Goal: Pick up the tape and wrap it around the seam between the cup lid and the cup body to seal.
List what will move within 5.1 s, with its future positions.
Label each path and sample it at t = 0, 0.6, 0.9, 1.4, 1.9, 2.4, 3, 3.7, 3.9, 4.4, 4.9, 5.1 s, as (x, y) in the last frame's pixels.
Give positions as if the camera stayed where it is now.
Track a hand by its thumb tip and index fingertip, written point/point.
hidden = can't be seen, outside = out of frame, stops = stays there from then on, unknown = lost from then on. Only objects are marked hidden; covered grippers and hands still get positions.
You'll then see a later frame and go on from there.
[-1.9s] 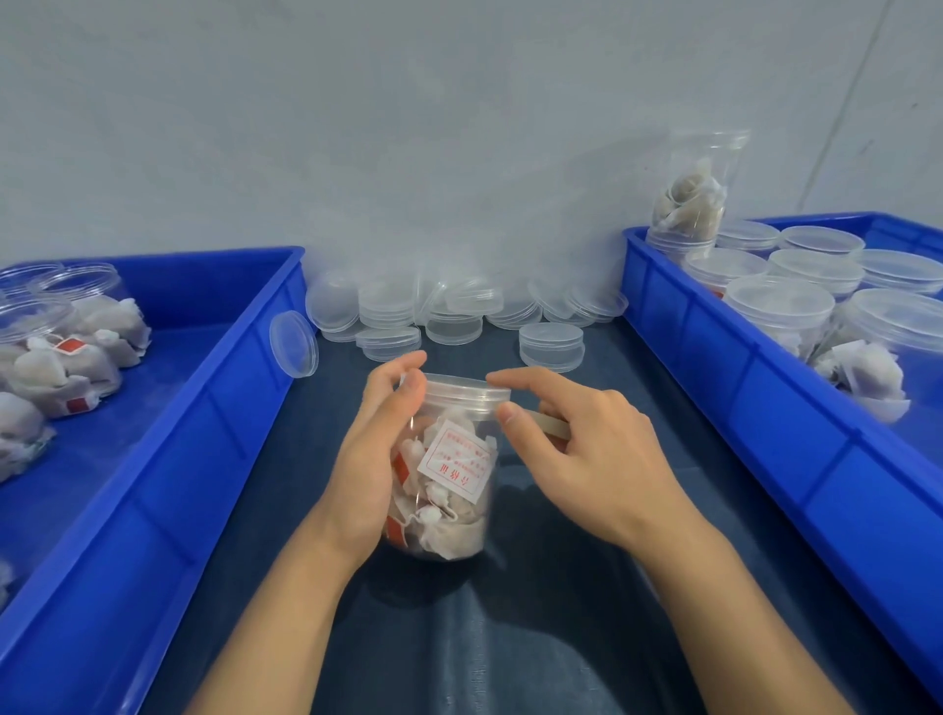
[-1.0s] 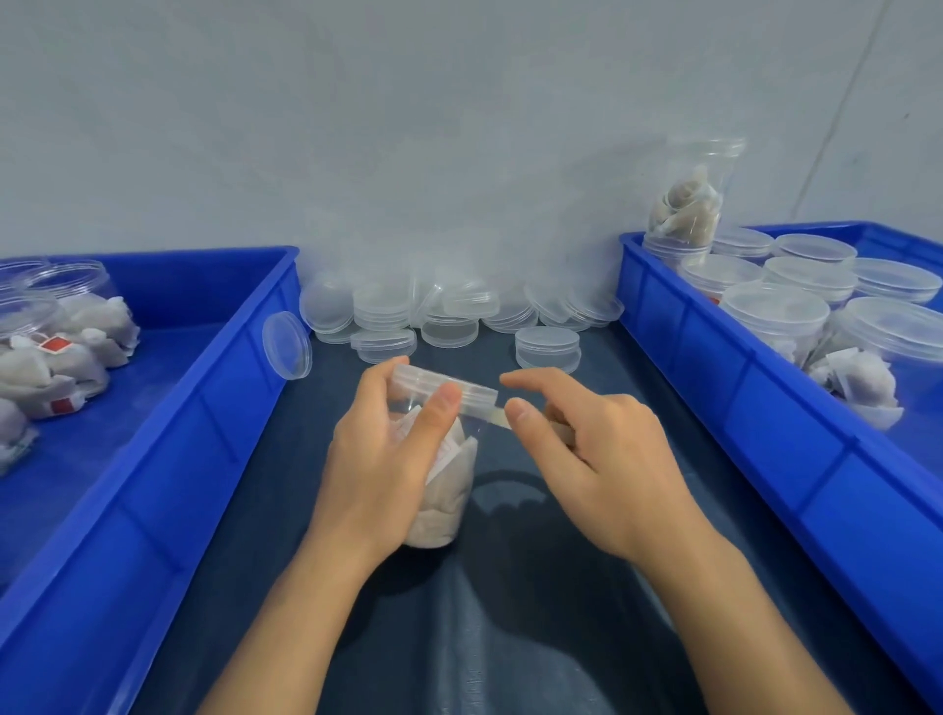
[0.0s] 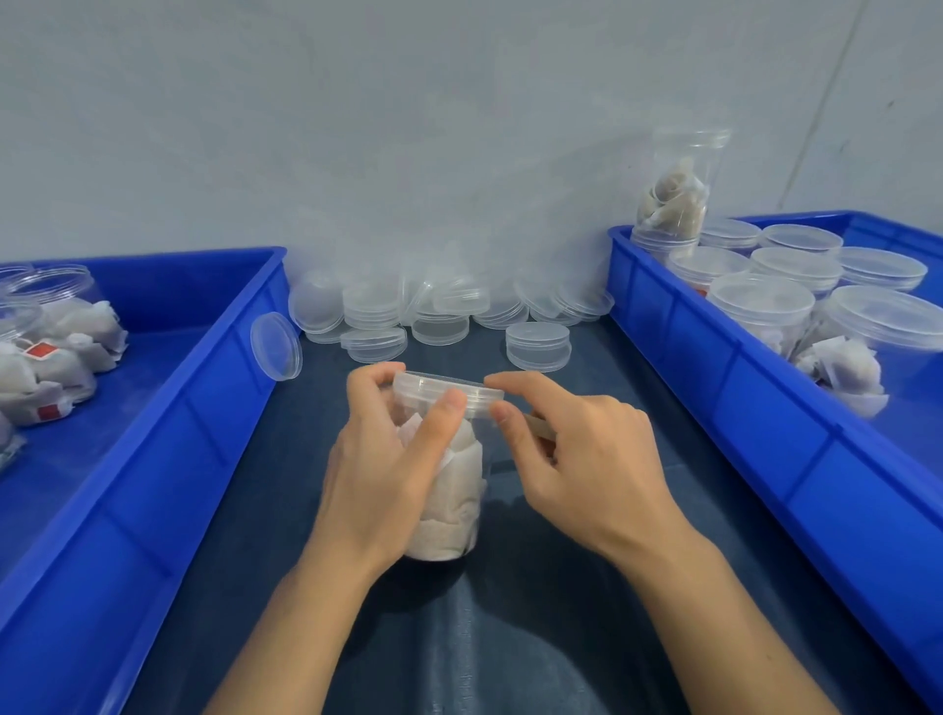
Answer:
clear lidded cup of tea bags with white label: (442, 469) (415, 457) (421, 463) (433, 471) (433, 453) (422, 460) (437, 474) (439, 469) (436, 469) (435, 462) (425, 455) (430, 455)
roll of clear tape: (542, 429) (521, 431) (532, 425) (535, 431) (526, 434) (530, 423) (542, 431) (543, 431) (544, 431) (536, 433) stops
left hand: (450, 397)/(415, 375) (420, 376)/(400, 378) (416, 375)/(414, 391) (418, 377)/(423, 393) (461, 397)/(410, 339) (411, 376)/(392, 344) (417, 377)/(415, 352) (469, 401)/(419, 351) (463, 399)/(416, 346) (497, 422)/(423, 357) (489, 415)/(402, 345) (512, 431)/(414, 346)
right hand: (503, 402)/(490, 384) (495, 406)/(477, 372) (505, 402)/(492, 373) (500, 406)/(485, 384) (490, 408)/(481, 391) (504, 405)/(489, 376) (501, 410)/(485, 392) (510, 407)/(488, 394) (508, 413)/(535, 434) (504, 416)/(538, 464) (506, 425)/(520, 464) (513, 424)/(545, 461)

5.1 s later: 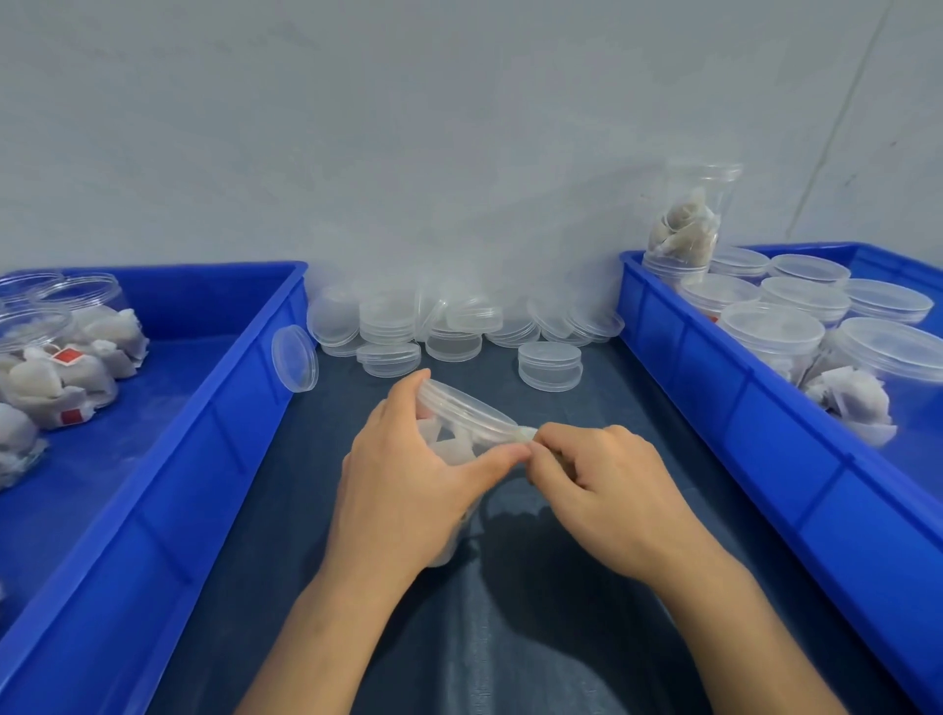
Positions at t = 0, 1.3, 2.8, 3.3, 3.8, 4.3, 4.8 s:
clear lidded cup of tea bags with white label: (451, 472) (452, 474) (464, 467) (477, 476) (484, 485) (482, 489) (490, 500)
roll of clear tape: (548, 450) (558, 453) (548, 462) (563, 481) stops
left hand: (534, 451)/(436, 364) (510, 453)/(454, 391) (443, 396)/(447, 393) (474, 414)/(454, 388) (477, 419)/(462, 392) (469, 413)/(473, 409) (459, 396)/(490, 425)
right hand: (532, 443)/(562, 481) (534, 450)/(592, 476) (525, 473)/(518, 462) (527, 423)/(524, 423) (534, 423)/(534, 440) (529, 421)/(527, 438) (512, 421)/(499, 395)

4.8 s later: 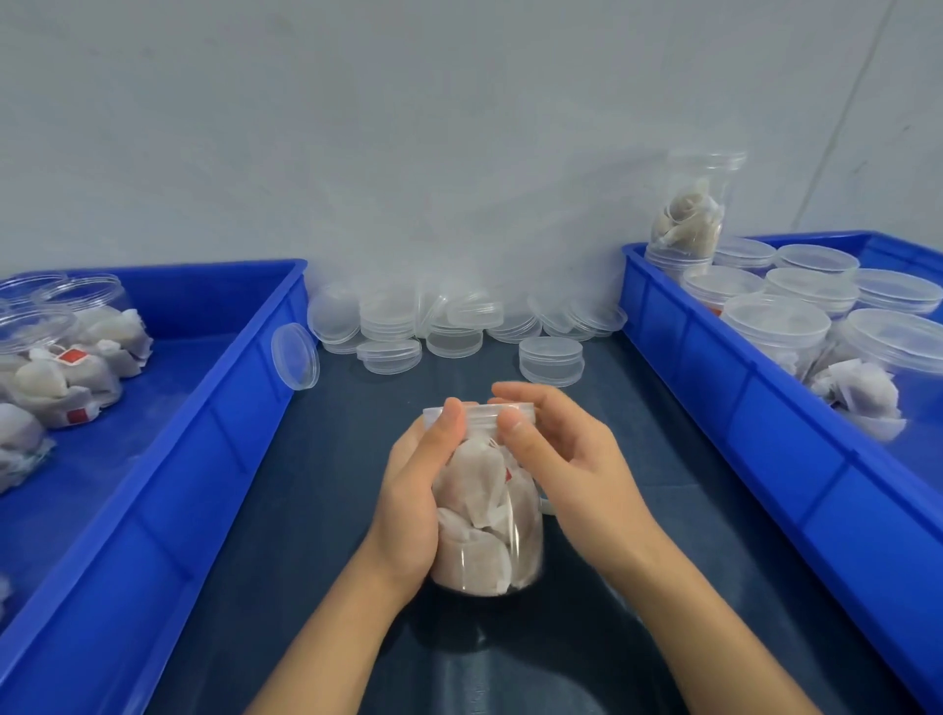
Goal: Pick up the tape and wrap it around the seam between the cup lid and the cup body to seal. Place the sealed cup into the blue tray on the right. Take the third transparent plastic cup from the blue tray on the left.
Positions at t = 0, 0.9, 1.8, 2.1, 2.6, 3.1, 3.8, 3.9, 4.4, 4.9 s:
clear lidded cup of tea bags with white label: (485, 498) (491, 499) (494, 498) (500, 500) (588, 420) outside (855, 406) (845, 397) stops
left hand: (452, 394)/(487, 422) (459, 401)/(490, 415) (465, 403)/(488, 425) (457, 421)/(473, 406) (542, 372)/(532, 351) (942, 304)/(933, 273) (836, 406)/(794, 401) (816, 396)/(767, 366) (406, 470)/(414, 448) (419, 459)/(428, 444)
right hand: (506, 418)/(494, 392) (540, 412)/(511, 387) (539, 409)/(509, 400) (528, 402)/(504, 405) (541, 361)/(563, 310) outside (806, 371)/(819, 328) (804, 363)/(815, 316) (500, 471)/(500, 458) (506, 486)/(501, 488)

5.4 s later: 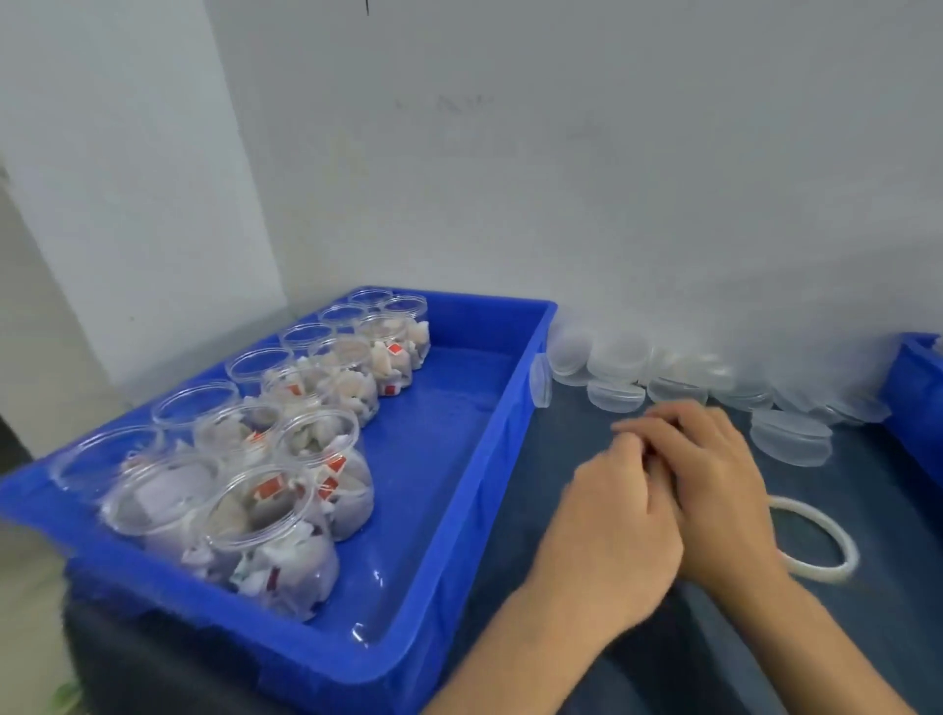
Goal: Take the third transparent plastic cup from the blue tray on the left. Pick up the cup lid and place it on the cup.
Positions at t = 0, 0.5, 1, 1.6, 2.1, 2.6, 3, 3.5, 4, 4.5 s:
clear cup of tea bags with red tags: (327, 472) (343, 480) (375, 375) (671, 445) (712, 474) (711, 477) (711, 477) (708, 474) (729, 499) (726, 514)
clear round plastic lid: (791, 429) (791, 429) (791, 429) (791, 429) (791, 429) (787, 425) (797, 411) (764, 411) (783, 453) (774, 454)
left hand: (655, 469)/(670, 477) (358, 438)/(353, 411) (378, 366)/(400, 343) (687, 426)/(725, 424) (751, 489)/(726, 403) (759, 513)/(688, 408) (759, 510)/(689, 409) (748, 484)/(694, 434) (762, 485)/(724, 436) (708, 452)/(747, 483)
right hand: (637, 459)/(621, 436) (369, 452)/(342, 399) (383, 403)/(375, 305) (663, 468)/(687, 395) (736, 509)/(751, 418) (767, 423)/(807, 406) (772, 408)/(828, 400) (796, 435)/(778, 414) (815, 466)/(786, 439) (819, 467)/(766, 449)

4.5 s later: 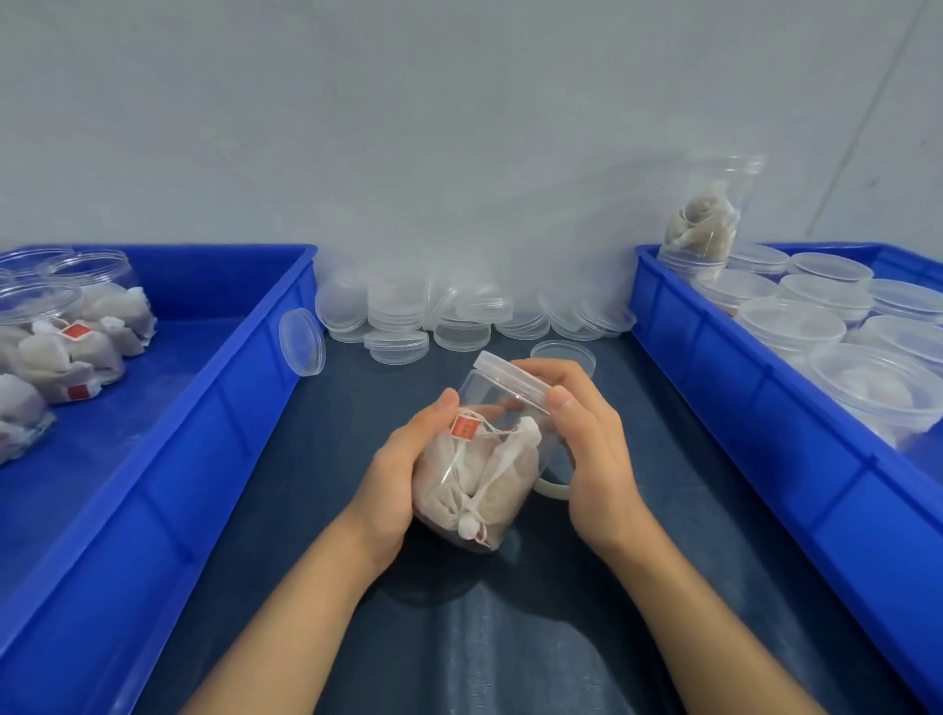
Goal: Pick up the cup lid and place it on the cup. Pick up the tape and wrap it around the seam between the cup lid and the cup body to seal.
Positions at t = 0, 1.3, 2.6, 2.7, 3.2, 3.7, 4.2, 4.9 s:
roll of clear tape: (560, 466) hidden (555, 456) (553, 456) (556, 369) (530, 371) (529, 379) (538, 374)
clear cup of tea bags with red tags: (486, 457) (516, 434) (461, 408) (458, 406) stops
clear round plastic lid: (519, 383) (527, 381) (460, 368) (455, 369) (452, 367) stops
left hand: (451, 396)/(503, 418) (562, 496)/(495, 386) (514, 449)/(433, 390) (511, 445)/(431, 389) (475, 400)/(415, 336) (499, 406)/(479, 374) (473, 394)/(474, 376) (481, 401)/(458, 367)
right hand: (549, 389)/(512, 379) (531, 389)/(522, 358) (524, 492)/(557, 485) (532, 492)/(557, 489) (558, 387)/(561, 403) (518, 420)/(507, 418) (515, 431)/(510, 425) (523, 419)/(518, 411)

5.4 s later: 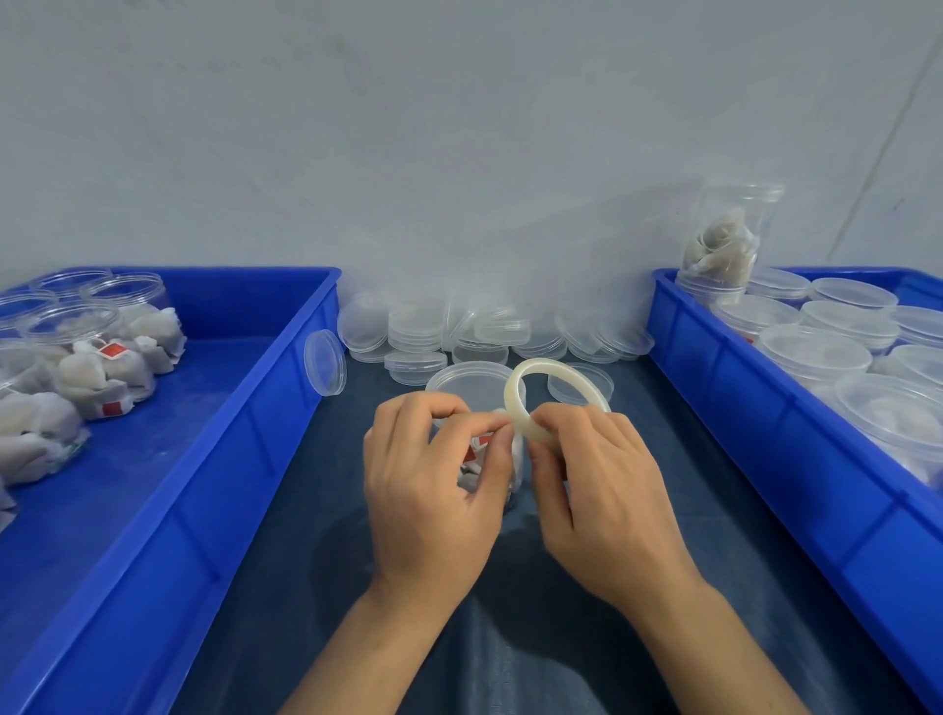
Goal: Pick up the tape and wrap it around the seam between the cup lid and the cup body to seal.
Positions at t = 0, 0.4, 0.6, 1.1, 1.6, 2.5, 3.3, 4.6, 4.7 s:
roll of clear tape: (557, 402) (576, 400) (592, 403) (578, 411) (567, 422) (560, 422) (559, 423) (566, 419) (567, 420)
clear cup of tea bags with red tags: (476, 439) (476, 439) (476, 439) (476, 439) (475, 441) (474, 441) (471, 439) (463, 476) (466, 479)
clear round plastic lid: (474, 388) (474, 388) (474, 388) (474, 388) (471, 392) (472, 392) (470, 390) (469, 407) (472, 408)
left hand: (496, 425)/(491, 427) (505, 430)/(498, 436) (511, 437)/(505, 448) (487, 448)/(484, 453) (470, 439)/(469, 451) (476, 435)/(463, 450) (489, 426)/(447, 380) (455, 407)/(450, 412) (458, 408)/(452, 415)
right hand: (544, 450)/(539, 442) (553, 434)/(555, 429) (557, 431)/(569, 409) (548, 426)/(542, 397) (537, 417)/(537, 401) (531, 412)/(534, 399) (529, 412)/(531, 398) (539, 420)/(537, 395) (536, 421)/(536, 393)

